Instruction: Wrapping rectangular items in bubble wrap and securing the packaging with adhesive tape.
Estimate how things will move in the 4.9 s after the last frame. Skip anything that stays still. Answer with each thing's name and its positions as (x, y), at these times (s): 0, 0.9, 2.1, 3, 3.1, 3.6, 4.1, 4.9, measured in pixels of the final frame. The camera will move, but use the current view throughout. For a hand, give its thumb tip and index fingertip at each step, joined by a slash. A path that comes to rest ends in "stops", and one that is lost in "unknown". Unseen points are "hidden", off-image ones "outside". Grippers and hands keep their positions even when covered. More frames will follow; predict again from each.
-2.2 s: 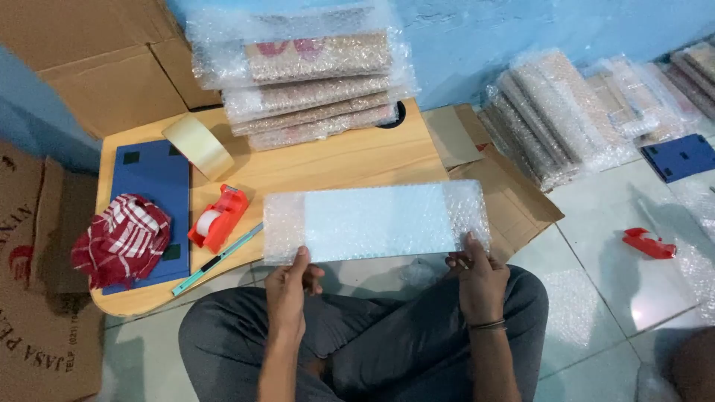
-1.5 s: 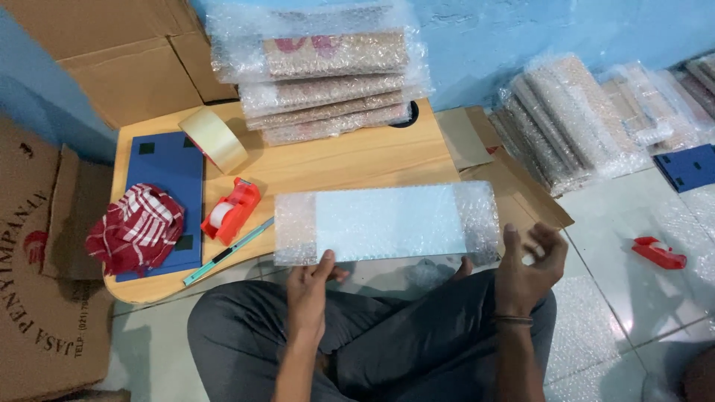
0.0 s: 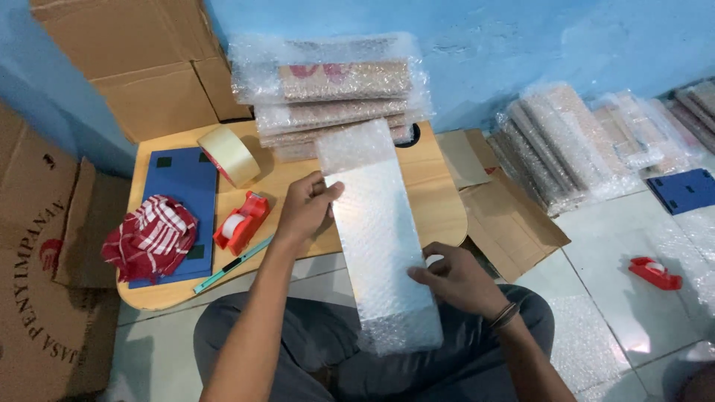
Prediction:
white rectangular panel in bubble wrap: (378, 237) (384, 265) (377, 278) (375, 280) (374, 279) (378, 276) (378, 275) (374, 280)
red tape dispenser: (241, 222) (241, 222) (241, 222) (241, 222) (241, 222) (241, 222) (249, 215) (385, 191)
left hand: (341, 185)/(338, 192) (362, 192)/(350, 197) (361, 218)/(366, 200) (385, 235)/(386, 213) (384, 234)/(384, 212) (323, 222)/(310, 192) (241, 229)/(228, 221) (380, 206)/(378, 175)
right hand: (417, 269)/(421, 265) (401, 194)/(399, 181) (399, 226)/(400, 215) (402, 234)/(386, 213) (398, 235)/(388, 217) (397, 233)/(384, 220) (398, 238)/(388, 221) (397, 239)/(386, 226)

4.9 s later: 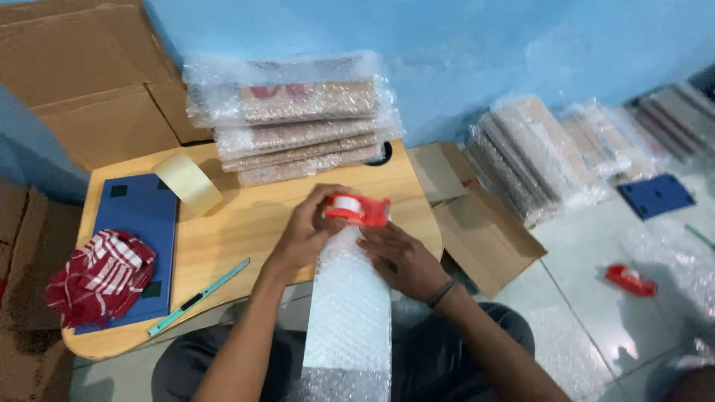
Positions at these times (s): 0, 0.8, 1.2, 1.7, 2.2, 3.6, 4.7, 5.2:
left hand: (352, 225)/(349, 192) (343, 225)/(345, 203) (337, 222)/(339, 200) (335, 218)/(335, 194) (338, 224)/(337, 197) (351, 233)/(344, 210) (346, 233)/(341, 207) (349, 228)/(342, 201)
right hand: (374, 257)/(362, 244) (372, 219)/(372, 216) (376, 207)/(371, 217) (389, 207)/(383, 222) (389, 210)/(397, 225) (397, 223)/(407, 234) (416, 216)/(429, 221) (384, 237)/(413, 203)

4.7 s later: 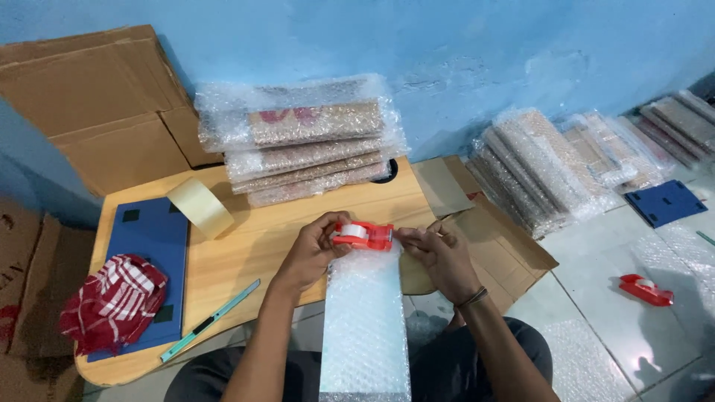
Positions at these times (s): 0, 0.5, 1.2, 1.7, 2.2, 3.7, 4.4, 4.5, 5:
white rectangular panel in bubble wrap: (364, 322) (367, 318) (372, 311) (375, 313) (377, 313) (375, 315) stops
red tape dispenser: (363, 236) (360, 231) (282, 229) stops
left hand: (351, 250)/(346, 224) (354, 245)/(347, 219) (292, 245)/(270, 220) (392, 219)/(386, 198) (372, 184)/(377, 183) (362, 256)/(349, 244) (361, 263)/(349, 247) (359, 263)/(347, 247) (350, 265)/(341, 257)
right hand: (419, 231)/(433, 236) (389, 253)/(416, 218) (385, 262)/(412, 215) (386, 266)/(407, 221) (390, 268)/(403, 221) (376, 271)/(370, 248) (381, 254)/(381, 266) (379, 253)/(378, 267) (372, 259)/(362, 251)

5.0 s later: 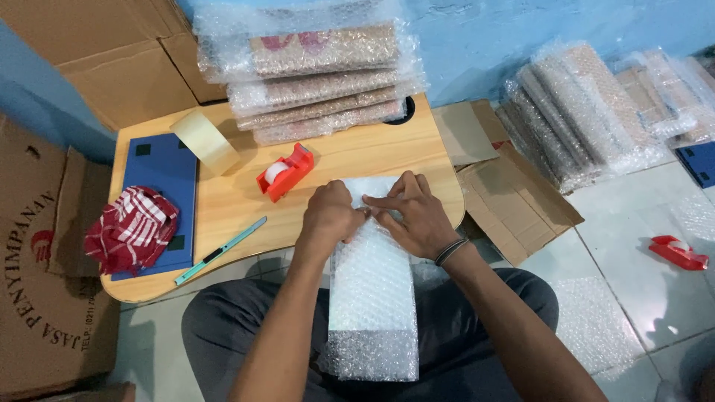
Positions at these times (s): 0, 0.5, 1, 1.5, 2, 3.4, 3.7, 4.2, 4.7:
white rectangular panel in bubble wrap: (372, 264) (370, 263) (371, 264) (372, 262) (370, 262) (364, 181) (380, 212) (391, 222) (391, 239)
left hand: (354, 216)/(346, 208) (352, 210)/(345, 206) (354, 216)/(360, 208) (367, 234)/(362, 228) (320, 305)/(309, 278) (312, 176)/(302, 159) (342, 167)/(329, 141) (373, 173)/(374, 149) (376, 172)/(377, 157)
right hand: (375, 210)/(367, 202) (369, 219)/(366, 202) (369, 219)/(366, 196) (381, 224)/(380, 184) (376, 247)/(386, 185) (415, 315)/(425, 275) (474, 213)/(469, 205) (404, 176)/(406, 168) (413, 175)/(412, 160)

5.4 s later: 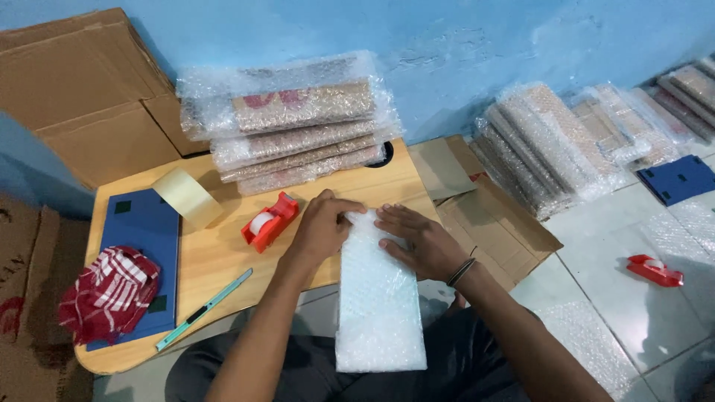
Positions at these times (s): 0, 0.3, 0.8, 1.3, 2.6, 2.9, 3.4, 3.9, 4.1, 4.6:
red tape dispenser: (270, 221) (270, 221) (270, 221) (277, 216) (391, 201) (390, 203) (398, 205) stops
left hand: (342, 221)/(362, 208) (354, 243)/(368, 221) (356, 249)/(369, 228) (284, 252)/(252, 217) (381, 220)/(386, 190) (383, 219)/(388, 193) (380, 220)/(387, 193) (384, 219)/(392, 194) stops
right hand: (382, 244)/(376, 224) (383, 242)/(376, 225) (373, 235)/(374, 225) (372, 236)/(376, 224) (421, 189)/(415, 172) (416, 202)/(415, 203) (436, 205)/(430, 211) (436, 213)/(433, 215) (435, 210)/(432, 215) (441, 211)/(435, 218)

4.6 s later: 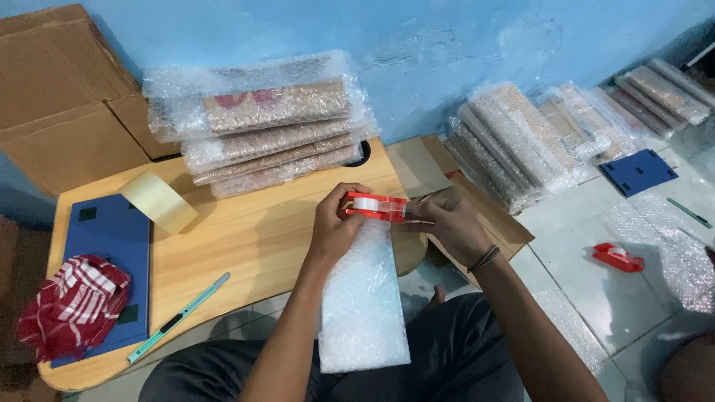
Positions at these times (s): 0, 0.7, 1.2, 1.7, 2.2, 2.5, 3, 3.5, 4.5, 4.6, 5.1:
red tape dispenser: (375, 207) (376, 204) (363, 197) (355, 191) (316, 175) (254, 218) stops
left hand: (361, 219)/(369, 194) (361, 221)/(367, 195) (350, 216)/(352, 186) (346, 216)/(340, 180) (315, 201)/(291, 169) (258, 238)/(242, 209) (348, 207)/(348, 190) (346, 201)/(349, 202) (349, 229)/(346, 233) (348, 228)/(346, 233) (354, 219)/(347, 225)
right hand: (416, 209)/(410, 216) (413, 206)/(411, 212) (427, 199)/(420, 200) (383, 203)/(395, 169) (362, 233)/(371, 187) (363, 233)/(365, 199) (363, 232)/(363, 217) (363, 234)/(373, 194) (363, 236)/(364, 239) stops

